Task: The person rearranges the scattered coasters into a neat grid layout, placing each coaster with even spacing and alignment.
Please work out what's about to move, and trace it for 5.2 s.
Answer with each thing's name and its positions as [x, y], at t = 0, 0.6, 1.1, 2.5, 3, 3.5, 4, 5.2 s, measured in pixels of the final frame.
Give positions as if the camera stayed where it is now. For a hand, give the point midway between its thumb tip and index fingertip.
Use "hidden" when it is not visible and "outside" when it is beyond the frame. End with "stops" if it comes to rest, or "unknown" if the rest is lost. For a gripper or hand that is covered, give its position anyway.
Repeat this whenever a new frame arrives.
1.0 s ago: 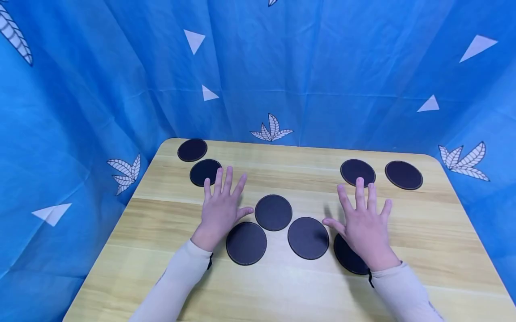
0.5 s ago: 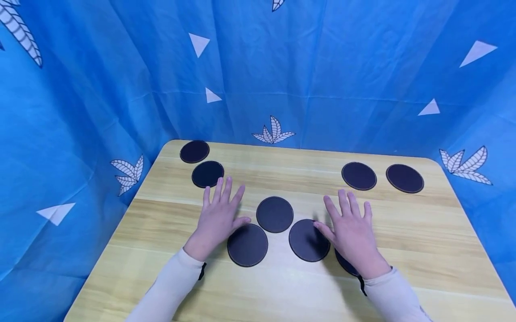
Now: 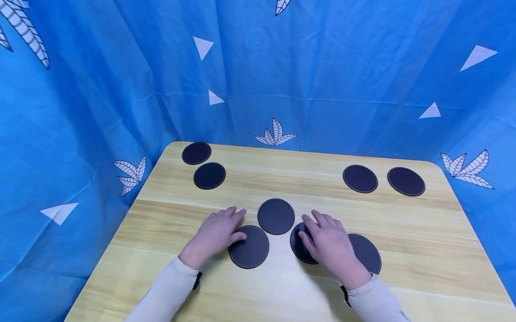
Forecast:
dark round coaster: [248, 247] [248, 247] [249, 246] [244, 241] [244, 237] [243, 226] [242, 213] [242, 189]
left hand: [242, 225] [241, 233] [238, 236] [231, 229] [230, 224] [228, 214] [226, 202] [228, 186]
right hand: [299, 226] [270, 245] [268, 259] [257, 254] [255, 248] [257, 224] [254, 209] [253, 188]

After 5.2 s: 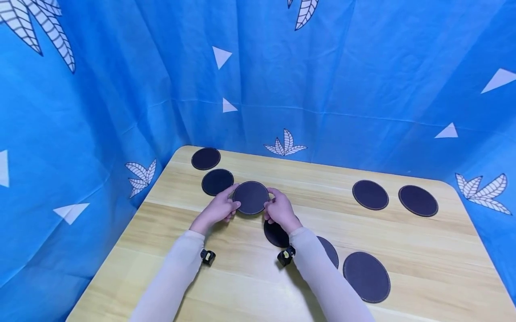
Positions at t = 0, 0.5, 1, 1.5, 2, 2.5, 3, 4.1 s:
left hand: [236, 193] [235, 196] [235, 196] [235, 197] [235, 196] [235, 195] [236, 195] [193, 160]
right hand: [262, 197] [260, 199] [260, 200] [261, 202] [264, 201] [262, 200] [262, 199] [251, 174]

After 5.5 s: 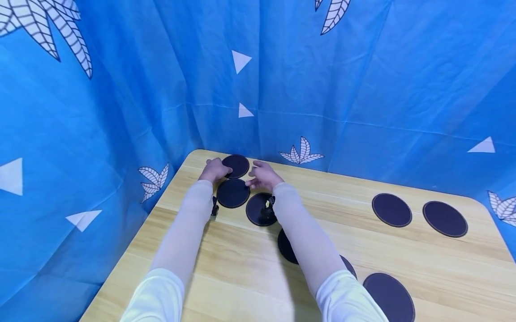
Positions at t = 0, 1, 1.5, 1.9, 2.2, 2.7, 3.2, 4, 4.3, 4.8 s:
dark round coaster: [234, 166] [240, 162] [251, 163] [265, 169] [274, 172] [292, 184] [305, 196] [307, 206] [303, 208] [302, 212]
left hand: [222, 167] [225, 160] [235, 159] [249, 164] [258, 166] [278, 176] [293, 187] [294, 195] [291, 195] [289, 197]
right hand: [248, 168] [250, 157] [262, 156] [275, 161] [282, 166] [300, 180] [313, 193] [316, 201] [312, 204] [310, 207]

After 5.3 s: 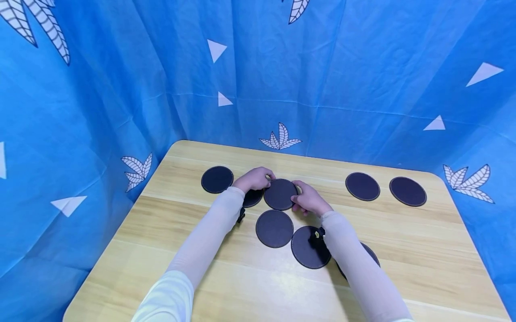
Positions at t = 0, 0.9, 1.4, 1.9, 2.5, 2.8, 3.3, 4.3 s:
black round coaster: [217, 180] [217, 180] [217, 180] [217, 179] [208, 176] [209, 177] [208, 177] [218, 162]
left hand: [270, 182] [265, 177] [240, 170] [209, 167] [195, 170] [194, 172] [195, 175] [203, 161]
right hand: [288, 190] [288, 189] [280, 180] [266, 173] [236, 170] [218, 175] [213, 182] [226, 162]

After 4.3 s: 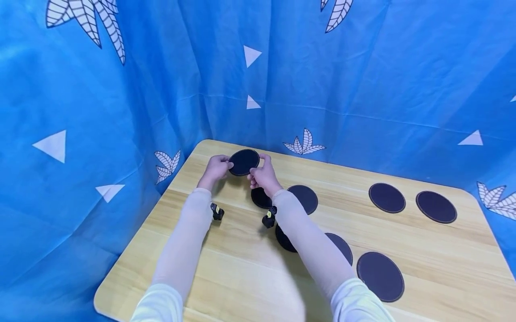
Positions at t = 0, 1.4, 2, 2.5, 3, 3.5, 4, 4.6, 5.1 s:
black round coaster: [244, 162] [276, 159] [292, 166] [306, 171] [319, 178] [330, 184] [340, 193] [340, 198] [340, 200]
left hand: [228, 161] [261, 155] [277, 160] [291, 164] [305, 171] [317, 176] [327, 186] [327, 192] [328, 194]
right hand: [251, 163] [284, 159] [300, 165] [314, 169] [329, 175] [340, 182] [349, 192] [350, 195] [350, 197]

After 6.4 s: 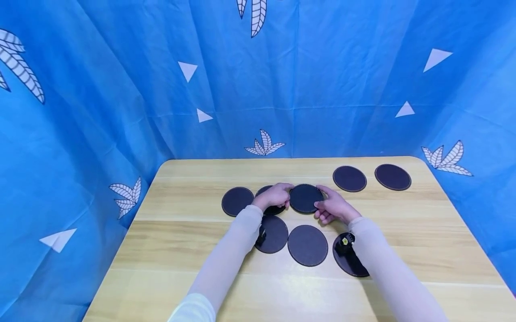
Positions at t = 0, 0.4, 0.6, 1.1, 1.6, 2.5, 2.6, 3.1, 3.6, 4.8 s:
dark round coaster: [350, 179] [350, 179] [350, 179] [350, 179] [348, 180] [346, 180] [346, 180] [345, 179] [344, 176] [343, 189]
left hand: [289, 191] [290, 191] [290, 191] [290, 192] [306, 177] [329, 174] [328, 172] [325, 178] [328, 176] [329, 185]
right hand: [314, 195] [313, 196] [312, 197] [318, 194] [357, 178] [358, 180] [358, 181] [358, 178] [359, 176] [356, 184]

